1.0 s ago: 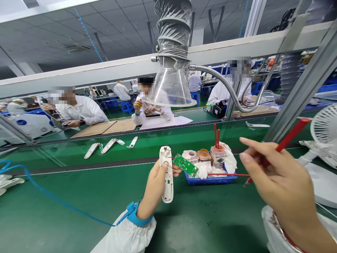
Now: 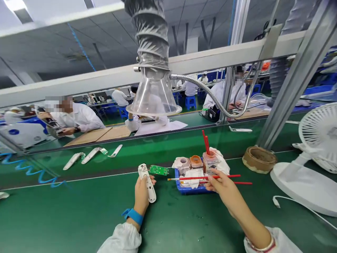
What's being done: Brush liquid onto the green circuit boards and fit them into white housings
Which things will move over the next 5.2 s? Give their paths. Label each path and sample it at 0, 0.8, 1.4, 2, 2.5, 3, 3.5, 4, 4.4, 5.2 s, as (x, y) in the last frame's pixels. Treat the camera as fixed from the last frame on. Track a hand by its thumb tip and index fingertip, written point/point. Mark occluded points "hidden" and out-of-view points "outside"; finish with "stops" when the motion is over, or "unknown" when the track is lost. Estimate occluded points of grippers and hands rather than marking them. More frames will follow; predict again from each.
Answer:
white plastic housing: (147, 183) (157, 186) (151, 183) (148, 211) (153, 210) (153, 192) (156, 206) (153, 209) (148, 220) (154, 220)
green circuit board: (159, 171) (166, 175) (161, 174) (167, 216) (171, 206) (165, 200) (166, 196) (159, 201) (151, 212) (157, 213)
left hand: (149, 176)/(150, 175) (156, 174)/(161, 177) (151, 174)/(156, 175) (148, 206)/(155, 207) (153, 204)/(158, 185) (153, 200)/(162, 185) (160, 208)/(163, 187) (155, 196)/(162, 184) (152, 202)/(156, 213) (154, 204)/(151, 182)
right hand: (210, 174)/(210, 169) (205, 178)/(207, 176) (205, 191)/(205, 187) (167, 211)/(162, 213) (167, 211)/(166, 196) (162, 206)/(163, 188) (163, 198)/(163, 188) (157, 213)/(160, 188) (159, 220)/(150, 200) (162, 210)/(151, 192)

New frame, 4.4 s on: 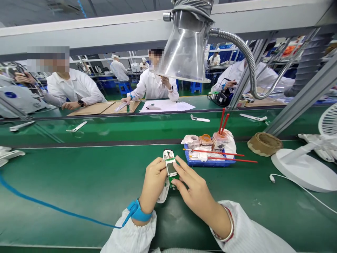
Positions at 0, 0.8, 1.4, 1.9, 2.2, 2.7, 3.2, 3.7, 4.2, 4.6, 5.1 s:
white plastic housing: (165, 179) (171, 179) (174, 179) (175, 181) (176, 180) (177, 182) (175, 179) (175, 177) (175, 180) (174, 184) (172, 184)
left hand: (168, 166)/(172, 174) (171, 168)/(167, 151) (173, 168)/(166, 151) (178, 166)/(170, 152) (177, 166)/(172, 151) (176, 163)/(171, 153) (174, 162)/(164, 149) (176, 163)/(167, 151) (176, 162)/(169, 153) (177, 162)/(170, 157) (176, 162)/(168, 159)
right hand: (177, 179)/(172, 162) (180, 172)/(171, 157) (180, 170)/(170, 156) (181, 173)/(177, 156) (178, 174)/(182, 152) (175, 174)/(182, 156) (175, 174)/(170, 167) (173, 186)/(174, 164) (177, 183)/(175, 179) (178, 186)/(175, 192) (173, 192)/(173, 200)

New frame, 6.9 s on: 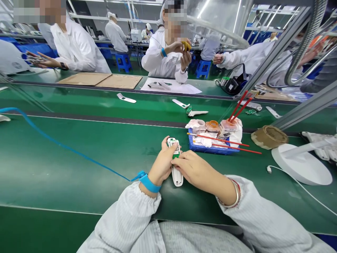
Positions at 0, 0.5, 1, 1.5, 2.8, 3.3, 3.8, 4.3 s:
white plastic housing: (176, 162) (175, 162) (177, 160) (179, 160) (184, 103) (184, 96) stops
green circuit board: (175, 153) (174, 150) (176, 152) (178, 153) (180, 102) hidden hidden hidden
white plastic housing: (199, 113) (199, 113) (199, 113) (199, 113) (199, 113) (199, 113) (189, 102) (177, 86)
green circuit board: (189, 110) (189, 110) (189, 110) (189, 110) hidden hidden hidden (151, 111)
left hand: (177, 142)/(171, 136) (176, 141)/(170, 135) (178, 143)/(173, 132) (182, 148)/(175, 135) (187, 92)/(186, 94) (167, 96)/(164, 95) unknown
right hand: (178, 167)/(170, 165) (176, 166)/(176, 172) (178, 153)/(177, 144) (174, 156)/(172, 155) (199, 162)/(192, 149) unknown

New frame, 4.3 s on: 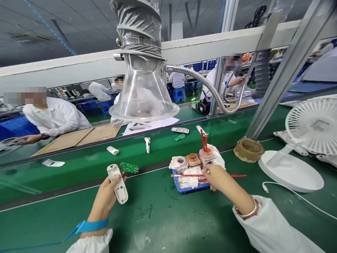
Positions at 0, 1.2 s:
red-handled brush: (209, 176) (219, 186)
white plastic housing: (117, 183) (146, 209)
green circuit board: (129, 168) (163, 194)
left hand: (119, 175)/(120, 170) (154, 192)/(156, 189)
right hand: (199, 172)/(202, 174) (196, 189)/(188, 193)

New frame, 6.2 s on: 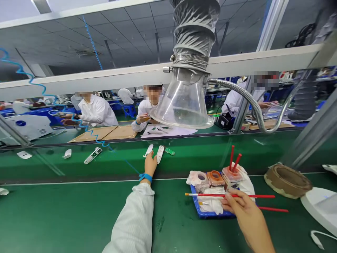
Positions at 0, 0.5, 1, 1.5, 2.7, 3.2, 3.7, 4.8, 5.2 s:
red-handled brush: (230, 195) (227, 199) (240, 202) stops
white plastic housing: (160, 154) (157, 156) (172, 186) (176, 190) (177, 176) (179, 188) (176, 195) (179, 197) (180, 195)
green circuit board: (170, 151) (165, 152) (192, 188) (201, 197) (194, 191) (186, 192) (184, 194) (188, 191) (186, 191)
left hand: (157, 154)/(155, 152) (160, 149)/(159, 148) (176, 177)/(178, 167) (181, 182)/(174, 162) (184, 187)/(187, 174) (181, 184)/(190, 182) (180, 182)/(189, 182) (180, 177)/(181, 166) (181, 179)/(175, 161)
right hand: (226, 196)/(230, 192) (224, 189)/(223, 189) (192, 178)/(183, 177) (199, 183)/(188, 190) (188, 182)/(185, 177) (178, 195)/(186, 180) (186, 195)/(185, 178) (189, 190)/(188, 175) (188, 190)/(187, 176)

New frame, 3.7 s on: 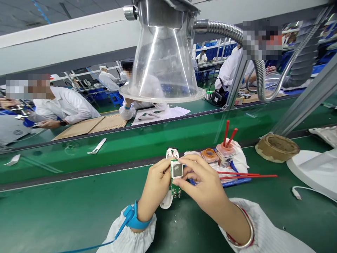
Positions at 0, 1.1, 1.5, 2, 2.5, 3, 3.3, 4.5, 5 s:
white plastic housing: (169, 179) (172, 181) (173, 179) (174, 180) (177, 179) (175, 177) (176, 179) (179, 183) (179, 183)
left hand: (172, 166)/(182, 164) (171, 162)/(171, 150) (173, 164)/(164, 145) (171, 165)/(170, 150) (172, 165)/(168, 147) (171, 164)/(163, 146) (173, 166)/(179, 154) (176, 166)/(173, 147) (178, 169)/(171, 146)
right hand: (178, 178)/(176, 162) (181, 173)/(179, 158) (180, 174)/(178, 160) (181, 172)/(180, 159) (178, 173)/(178, 160) (180, 176)/(182, 160) (181, 174)/(178, 161) (179, 173)/(178, 160) (178, 172)/(177, 161)

